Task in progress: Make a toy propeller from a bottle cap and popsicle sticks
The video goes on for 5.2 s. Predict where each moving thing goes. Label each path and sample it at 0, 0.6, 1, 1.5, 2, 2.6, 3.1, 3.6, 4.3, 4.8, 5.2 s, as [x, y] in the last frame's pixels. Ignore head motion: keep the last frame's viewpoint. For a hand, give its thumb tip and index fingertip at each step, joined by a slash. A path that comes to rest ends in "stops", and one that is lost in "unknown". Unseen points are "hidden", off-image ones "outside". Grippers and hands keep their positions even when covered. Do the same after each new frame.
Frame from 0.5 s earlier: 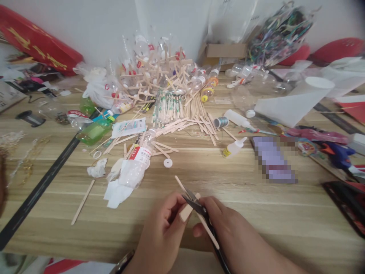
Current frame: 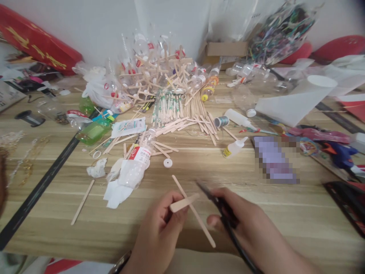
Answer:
black-handled scissors: [222, 212] [226, 184] [228, 181] stops
crossed popsicle sticks: [189, 202] [190, 204] [184, 205] [185, 203] [180, 206] [183, 199] [186, 198] [180, 200] [186, 206] [186, 201] [188, 202]
long bamboo skewer: hidden hidden hidden hidden hidden [132, 270] [127, 255] hidden hidden hidden hidden
left hand: [190, 198]/[187, 217] [191, 198]/[183, 220] [188, 200]/[182, 219] [189, 202]/[182, 211] [186, 199]/[179, 211] [184, 197]/[184, 209] [187, 198]/[185, 206] [182, 197]/[178, 215] [191, 203]/[185, 221] [189, 196]/[182, 219] [191, 198]/[185, 217]
right hand: [209, 211]/[207, 203] [230, 186]/[223, 177] [188, 205]/[186, 208] [186, 202]/[189, 209] [182, 205]/[182, 207] [183, 201]/[183, 204] [190, 191]/[181, 198] [189, 193]/[177, 199] [202, 202]/[181, 208] [195, 189]/[184, 195] [192, 197]/[188, 206]

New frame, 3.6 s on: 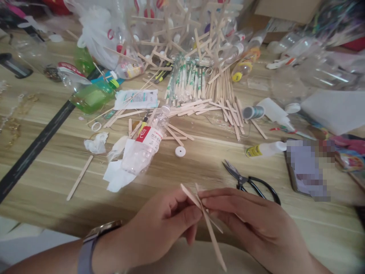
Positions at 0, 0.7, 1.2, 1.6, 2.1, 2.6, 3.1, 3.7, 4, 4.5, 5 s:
crossed popsicle sticks: [204, 209] [210, 218] [215, 216] [214, 215] [214, 214] [213, 213] [214, 213] [214, 214] [214, 215] [219, 225] [221, 233]
left hand: [206, 206]/[198, 226] [219, 217]/[207, 236] [223, 213]/[206, 235] [222, 213]/[208, 231] [223, 213]/[209, 229] [222, 210]/[210, 226] [222, 212]/[211, 226] [225, 212]/[210, 228] [226, 212]/[213, 228] [226, 223]/[214, 245] [232, 229]/[220, 249]
right hand: [217, 204]/[201, 209] [234, 218]/[206, 222] [227, 201]/[214, 209] [219, 208]/[214, 219] [220, 207]/[218, 221] [218, 205]/[216, 219] [218, 206]/[217, 221] [219, 208]/[216, 222] [224, 210]/[219, 225] [230, 217]/[228, 239] [225, 223]/[228, 240]

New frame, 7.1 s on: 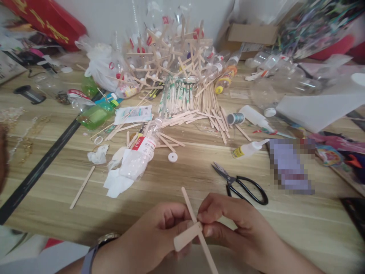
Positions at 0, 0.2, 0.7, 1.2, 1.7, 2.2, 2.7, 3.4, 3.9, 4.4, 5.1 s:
black-handled scissors: [237, 183] [237, 183] [237, 183] [237, 183] [237, 183] [237, 183] [237, 183] [237, 183] [238, 185] [249, 193] [230, 223]
crossed popsicle sticks: [197, 228] [194, 221] [195, 223] [194, 223] [195, 218] [207, 205] [210, 202] [210, 204] [202, 197] [202, 207] [206, 212]
left hand: [211, 220]/[197, 242] [208, 221]/[193, 236] [199, 217]/[192, 238] [199, 219]/[191, 237] [201, 214]/[194, 233] [216, 201]/[207, 216] [216, 198]/[207, 211] [215, 200]/[207, 220] [209, 193]/[199, 209] [205, 201]/[198, 219] [209, 207]/[204, 225]
right hand: [200, 228]/[204, 234] [203, 214]/[199, 221] [204, 217]/[199, 227] [200, 216]/[197, 229] [201, 214]/[199, 226] [212, 199]/[212, 208] [213, 196]/[213, 201] [214, 198]/[212, 204] [239, 190]/[235, 187] [245, 199]/[237, 180] [224, 232]/[213, 214]

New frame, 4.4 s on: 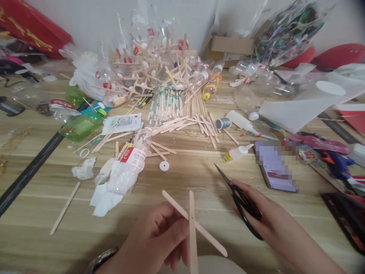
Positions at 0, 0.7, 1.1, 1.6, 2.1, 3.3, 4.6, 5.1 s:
black-handled scissors: [240, 198] [223, 232] [221, 233] [217, 233] [216, 232] [215, 232] [224, 224] [219, 227]
left hand: [194, 215]/[190, 233] [198, 222]/[196, 240] [196, 217]/[200, 234] [198, 216]/[193, 235] [199, 216]/[193, 234] [205, 217]/[200, 236] [196, 214]/[185, 252] [200, 216]/[190, 249]
right hand: [236, 204]/[228, 185] [218, 242]/[206, 224] [217, 241]/[208, 230] [218, 233]/[212, 239] [212, 226]/[213, 236] [199, 241]/[210, 235] [222, 215]/[214, 215] [209, 227]/[212, 223]

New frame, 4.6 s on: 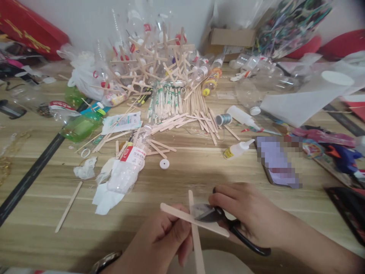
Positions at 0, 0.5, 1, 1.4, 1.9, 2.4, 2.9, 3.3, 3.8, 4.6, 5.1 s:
black-handled scissors: [225, 221] [220, 224] [218, 224] [218, 222] [216, 224] [215, 224] [219, 217] [230, 179] [229, 176] stops
crossed popsicle sticks: [194, 220] [195, 223] [195, 222] [195, 221] [197, 221] [197, 221] [194, 218] [190, 217] [198, 231] [196, 238] [197, 233]
left hand: [195, 212]/[185, 249] [199, 214]/[190, 246] [201, 216]/[192, 244] [198, 212]/[188, 238] [200, 215]/[191, 240] [201, 217]/[194, 238] [197, 212]/[189, 238] [198, 215]/[189, 228] [203, 225]/[198, 240] [204, 239]/[191, 253] [211, 241]/[196, 247]
right hand: [222, 212]/[214, 212] [210, 224]/[213, 220] [211, 213]/[215, 223] [210, 209]/[214, 220] [207, 224]/[206, 218] [206, 216]/[209, 221] [207, 207]/[213, 210] [224, 182]/[223, 171] [214, 214]/[200, 201] [211, 234]/[200, 251] [213, 229]/[196, 233]

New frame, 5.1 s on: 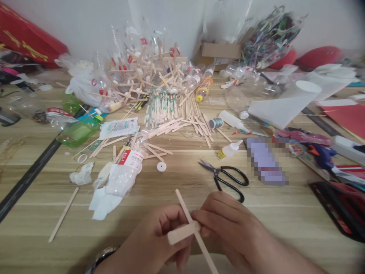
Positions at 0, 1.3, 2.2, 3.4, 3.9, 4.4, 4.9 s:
crossed popsicle sticks: [193, 227] [191, 217] [194, 212] [184, 199] [185, 204] [188, 199] [182, 207]
long bamboo skewer: hidden hidden hidden [184, 150] [178, 153] [287, 150] [257, 183]
left hand: [204, 231]/[192, 241] [202, 216]/[192, 229] [198, 205]/[190, 217] unknown
right hand: [207, 222]/[192, 227] [201, 207]/[197, 216] [197, 207]/[193, 216] [193, 196]/[190, 197] [183, 197]/[185, 200] [199, 190]/[198, 193] [198, 199]/[197, 201]

